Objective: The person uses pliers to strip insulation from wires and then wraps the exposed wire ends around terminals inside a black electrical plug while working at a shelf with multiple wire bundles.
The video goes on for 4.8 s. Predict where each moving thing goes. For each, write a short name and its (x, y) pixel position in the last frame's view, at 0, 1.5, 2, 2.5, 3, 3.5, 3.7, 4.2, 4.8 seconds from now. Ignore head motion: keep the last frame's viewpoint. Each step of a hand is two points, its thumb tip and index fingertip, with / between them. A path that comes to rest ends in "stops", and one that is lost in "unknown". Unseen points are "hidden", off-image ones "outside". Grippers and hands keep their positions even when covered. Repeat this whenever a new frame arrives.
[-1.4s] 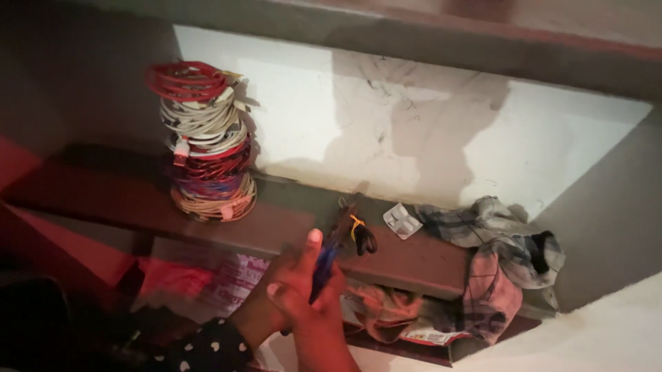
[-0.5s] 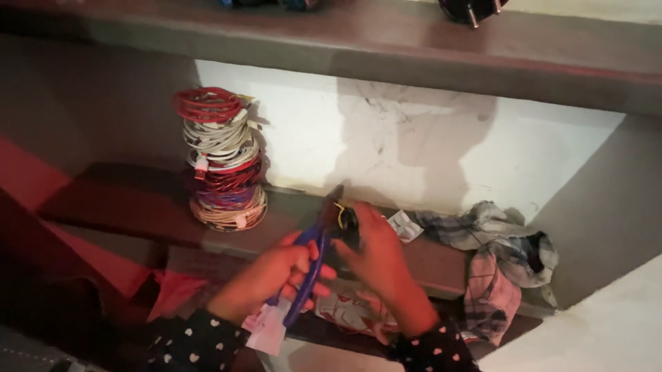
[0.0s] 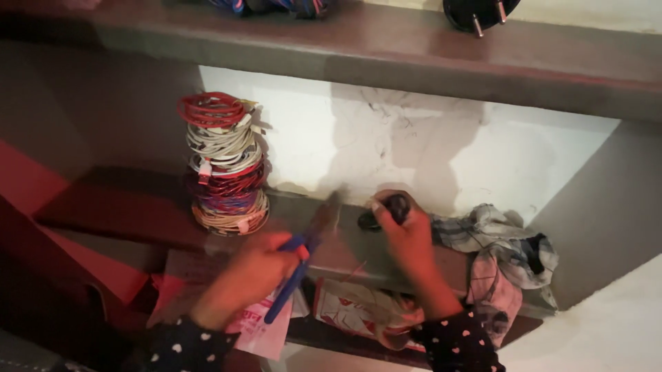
blue-handled pliers: (303, 248) (314, 233) stops
small black cable bundle with yellow tie: (386, 212) (403, 235) (410, 238) (459, 245) (409, 225) (384, 208) (348, 195) (232, 100) (292, 193)
thin red wire piece: (357, 271) hidden hidden (310, 227) hidden hidden hidden hidden hidden
thin yellow wire piece: hidden (375, 225) (379, 222) (302, 190) hidden hidden hidden hidden hidden
left hand: (296, 258)/(300, 260) (355, 228)/(367, 219) (365, 219)/(367, 215) (295, 188)/(293, 183) (358, 188)/(363, 180) (344, 200)/(339, 184) (324, 210)/(319, 181) (208, 125)/(187, 95) (278, 213)/(269, 186)
right hand: (376, 208)/(377, 209) (384, 232)/(383, 226) (389, 230)/(390, 229) (456, 227)/(457, 224) (428, 210)/(422, 211) (399, 196)/(390, 198) (368, 183)/(361, 185) (271, 171)/(291, 131) (328, 242)/(306, 216)

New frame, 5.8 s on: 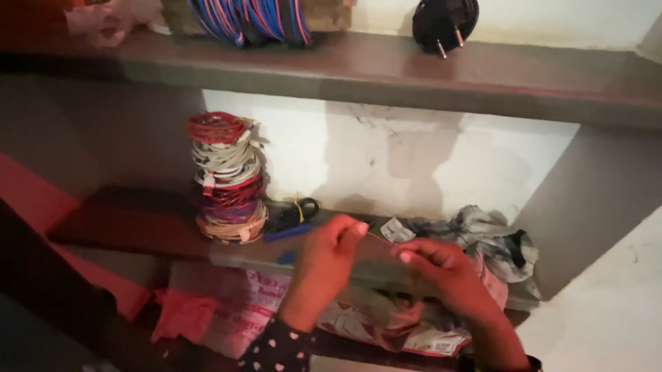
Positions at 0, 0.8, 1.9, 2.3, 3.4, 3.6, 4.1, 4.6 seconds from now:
thin red wire piece: (381, 238) (347, 250) (343, 205) (353, 186) stops
thin yellow wire piece: hidden hidden outside (537, 363) outside (443, 358) (359, 360) (347, 338)
left hand: (367, 229)/(362, 234) (307, 219)/(300, 228) (429, 196)/(423, 196) (421, 207)/(424, 207) outside outside outside (284, 331)/(304, 296)
right hand: (407, 256)/(396, 252) (416, 306)/(410, 316) outside (589, 353)/(563, 329) (499, 326)/(495, 324) (477, 326)/(472, 322) (417, 309)/(412, 300) (358, 275)/(358, 264)

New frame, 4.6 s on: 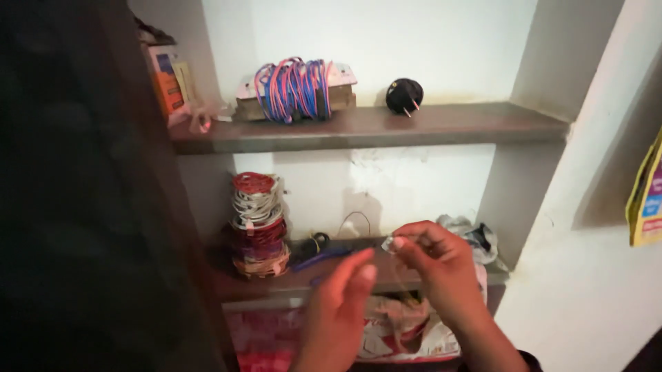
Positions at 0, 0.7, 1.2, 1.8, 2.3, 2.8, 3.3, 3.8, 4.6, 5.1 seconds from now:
black plug adapter with wound cord: (404, 96) (404, 96) (404, 96) (408, 83) (448, 247) (476, 273) (477, 290) (470, 292) (451, 295) (445, 287)
thin yellow wire piece: (401, 281) (380, 225) (350, 201) (386, 196) (436, 233) (435, 257) (432, 267) (441, 280) (436, 301) (423, 319)
left hand: (367, 277)/(368, 263) (374, 235)/(380, 233) (347, 192)/(349, 195) (386, 206)/(386, 208) (400, 240)/(398, 230) (413, 270)/(407, 261) (412, 282)/(405, 269) (423, 292)/(421, 281) (430, 303)/(428, 290) (429, 294)/(427, 282)
right hand: (400, 240)/(397, 236) (391, 187)/(390, 182) (382, 149)/(386, 139) (402, 101)/(414, 66) (502, 255)/(455, 210) (522, 294)/(490, 239) (521, 318)/(498, 256) (497, 320)/(488, 253) (485, 305)/(472, 255) (479, 281)/(466, 260)

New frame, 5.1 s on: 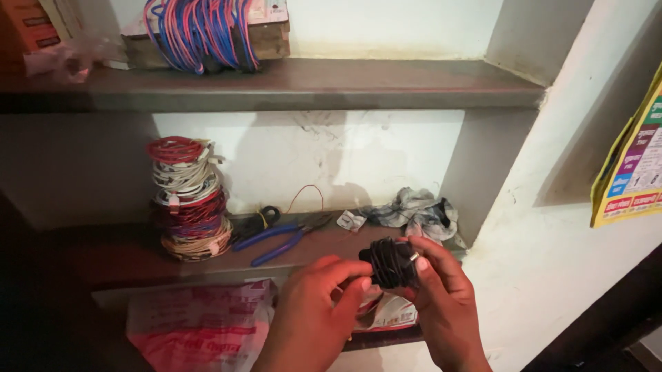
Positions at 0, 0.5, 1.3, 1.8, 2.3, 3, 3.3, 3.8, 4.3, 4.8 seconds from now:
black plug adapter with wound cord: (392, 262) (380, 263) (380, 280) (383, 280) (383, 286) (359, 242) (352, 233) (356, 224) (357, 207) (361, 216)
thin yellow wire piece: (359, 308) (347, 325) (375, 324) (380, 324) (388, 343) (363, 270) (356, 250) (347, 223) (344, 193) (357, 202)
left hand: (365, 282)/(366, 268) (364, 280)/(361, 272) (375, 289)/(370, 266) (376, 288)/(373, 282) (391, 305)/(387, 288) (342, 239)/(352, 223) (336, 224)/(347, 211) (339, 227)/(340, 221) (349, 201)/(348, 182) (359, 210)/(356, 208)
right hand: (423, 262)/(411, 239) (403, 281)/(395, 244) (395, 281)/(396, 271) (388, 292)/(389, 281) (402, 285)/(397, 279) (367, 230)/(365, 229) (359, 217)/(356, 216) (358, 203)/(358, 204) (357, 199)/(351, 197) (365, 202)/(360, 201)

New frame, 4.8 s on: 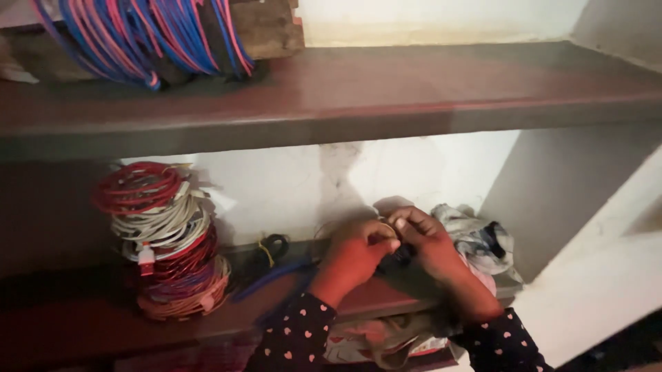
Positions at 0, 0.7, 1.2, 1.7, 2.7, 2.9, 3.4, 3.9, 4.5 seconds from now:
black plug adapter with wound cord: (398, 253) (401, 256) (415, 248) (417, 243) (440, 248) (457, 256) (462, 276) (433, 250) (450, 262)
thin yellow wire piece: (389, 227) (399, 236) hidden hidden (449, 262) (439, 273) (420, 295) (422, 245) (437, 272)
left hand: (394, 243)/(389, 237) (389, 241)/(392, 242) (406, 265)/(407, 255) (396, 251)/(395, 244) (437, 277)/(442, 271) (435, 288)/(442, 279) (416, 261)/(419, 260) (411, 249)/(410, 245) (426, 280)/(423, 270)
right hand: (399, 225)/(390, 222) (404, 230)/(410, 218) (401, 227)/(403, 206) (414, 261)/(403, 226) (467, 227)/(428, 247) (476, 232)/(443, 229) (467, 307)/(461, 235) (504, 262)/(459, 228) (455, 287)/(442, 238)

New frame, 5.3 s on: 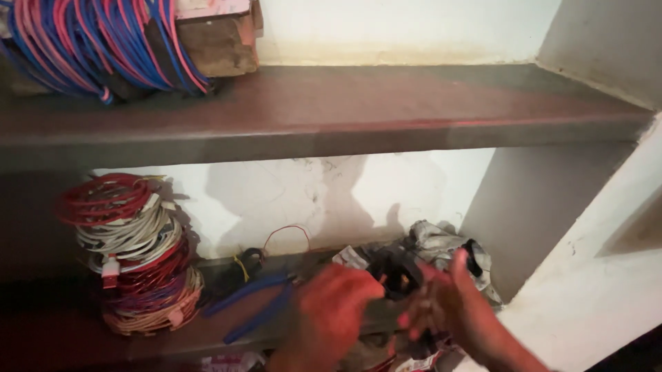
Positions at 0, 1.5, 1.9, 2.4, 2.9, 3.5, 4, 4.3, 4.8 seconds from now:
black plug adapter with wound cord: (396, 272) (393, 287) (394, 291) (384, 292) (316, 291) (222, 265) (238, 259) (239, 259) (238, 269)
thin red wire piece: (289, 226) (289, 226) (289, 226) (289, 226) (289, 226) (289, 226) (289, 231) (337, 198) (329, 261)
thin yellow wire piece: (385, 279) (370, 280) (377, 303) (365, 290) (290, 276) (218, 246) (255, 248) (260, 247) hidden
left hand: (367, 296)/(373, 286) (368, 298)/(368, 298) (363, 296)/(366, 282) (355, 290)/(350, 282) (312, 325)/(270, 261) (233, 282)/(198, 251) (245, 280)/(223, 238) (245, 282)/(230, 240) (246, 285)/(231, 258)
right hand: (457, 264)/(405, 271) (410, 306)/(390, 280) (407, 312)/(397, 283) (389, 322)/(387, 268) (324, 324)/(329, 261) (290, 288)/(300, 234) (308, 251)/(307, 229) (361, 228)/(357, 212) (349, 251)/(351, 238)

